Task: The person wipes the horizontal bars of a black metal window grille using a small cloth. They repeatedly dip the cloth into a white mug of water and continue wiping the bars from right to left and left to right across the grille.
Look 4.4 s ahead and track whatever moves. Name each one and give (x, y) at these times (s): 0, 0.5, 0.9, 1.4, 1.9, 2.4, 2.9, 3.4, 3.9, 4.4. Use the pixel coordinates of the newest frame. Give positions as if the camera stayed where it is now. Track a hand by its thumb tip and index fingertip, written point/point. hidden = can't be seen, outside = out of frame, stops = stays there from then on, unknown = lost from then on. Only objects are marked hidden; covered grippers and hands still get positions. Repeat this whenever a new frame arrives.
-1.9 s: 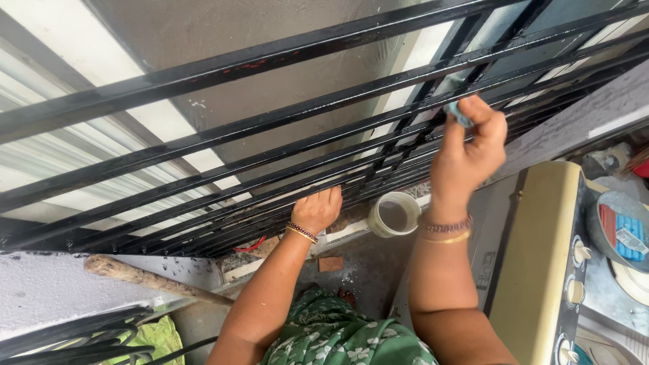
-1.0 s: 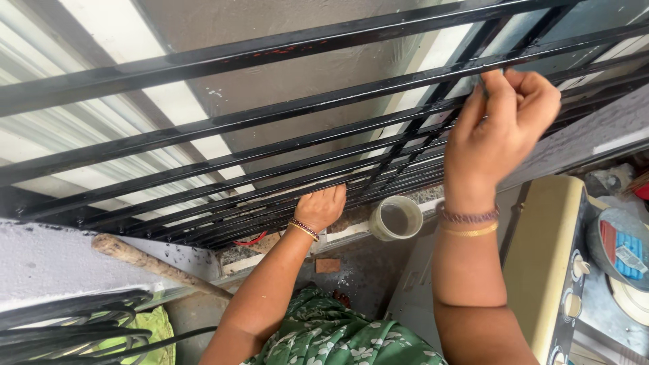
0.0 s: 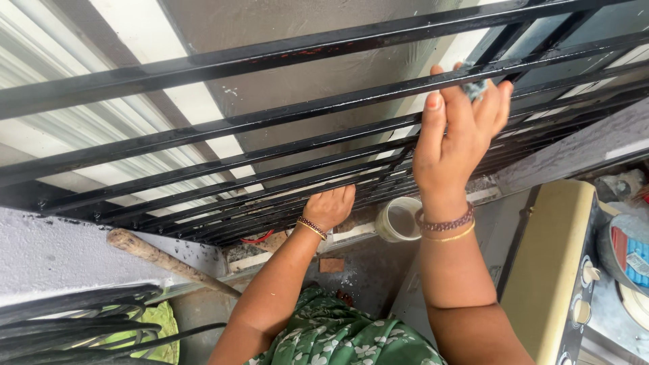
small blue-green cloth: (473, 85) (556, 105) (493, 38) (489, 47) (607, 18) (605, 12) (604, 6) (603, 0) hidden hidden
right hand: (432, 96)/(436, 70) (522, 107)/(569, 113) (475, 47)/(494, 33) (478, 78)/(496, 75) (544, 21)/(559, 41) outside outside (625, 13)/outside outside unknown

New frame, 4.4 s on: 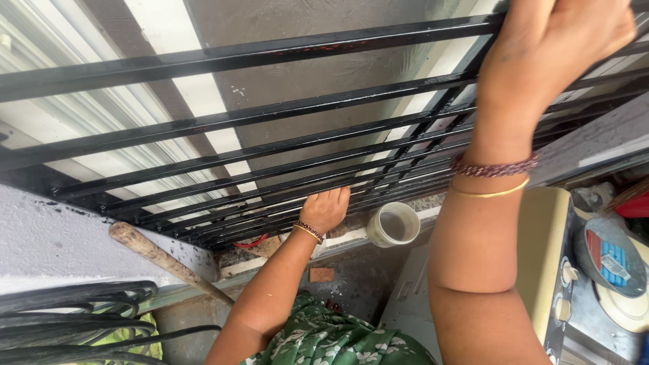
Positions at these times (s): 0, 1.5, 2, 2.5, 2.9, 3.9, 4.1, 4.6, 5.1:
left hand: (345, 191)/(344, 185) (350, 192)/(347, 188) (348, 191)/(347, 182) (340, 192)/(339, 186) (342, 195)/(341, 186) (350, 202)/(350, 179) (344, 203)/(349, 176) (317, 209)/(324, 186) (325, 210)/(322, 185)

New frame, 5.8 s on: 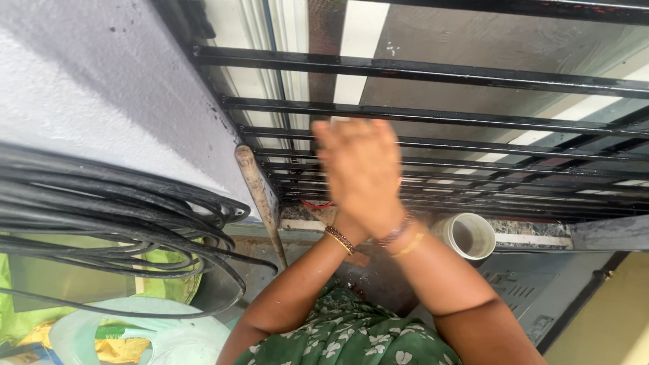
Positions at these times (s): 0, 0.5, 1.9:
left hand: (385, 207)/(393, 180) (384, 209)/(399, 178) (347, 295)/(350, 272)
right hand: (331, 154)/(327, 128) (515, 153)/(522, 136) (463, 157)/(468, 160)

